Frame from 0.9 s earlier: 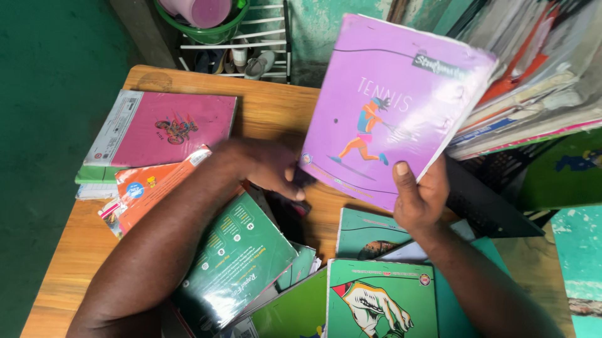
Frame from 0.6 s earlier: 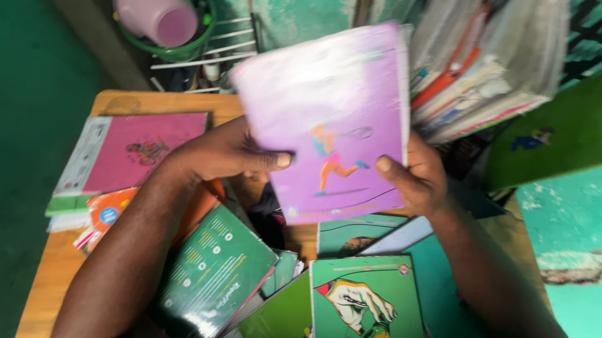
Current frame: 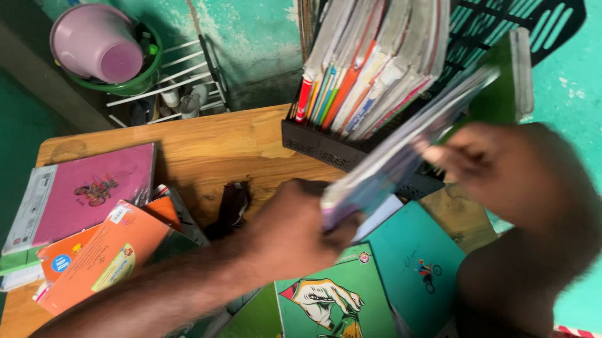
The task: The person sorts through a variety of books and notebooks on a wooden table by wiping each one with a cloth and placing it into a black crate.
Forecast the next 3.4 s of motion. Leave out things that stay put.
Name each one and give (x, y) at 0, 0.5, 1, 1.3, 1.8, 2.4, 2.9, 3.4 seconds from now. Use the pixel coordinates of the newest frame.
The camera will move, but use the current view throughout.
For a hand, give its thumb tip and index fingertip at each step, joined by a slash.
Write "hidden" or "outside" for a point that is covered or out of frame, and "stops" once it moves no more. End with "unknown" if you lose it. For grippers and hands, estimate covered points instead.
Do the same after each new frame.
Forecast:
purple tennis notebook: (406, 150) (539, 70) (517, 81) (502, 93) (376, 167) stops
orange and green notebook: (127, 263) (127, 263) (127, 263) (127, 263) (127, 263) (161, 267) (157, 271) (207, 147)
left hand: (352, 224)/(350, 208) (484, 132)/(473, 129) (470, 144)/(469, 138) (447, 161)/(459, 139) (290, 197)/(288, 186) (190, 204)/(171, 188) (189, 181)/(175, 180) (104, 105)/(93, 102)
right hand: (436, 163)/(456, 161) (535, 89)/(516, 77) (534, 88)/(548, 76) (521, 97)/(535, 94) (324, 180)/(322, 177) (262, 257)/(270, 252) (225, 240)/(222, 241) (268, 160)/(262, 154)

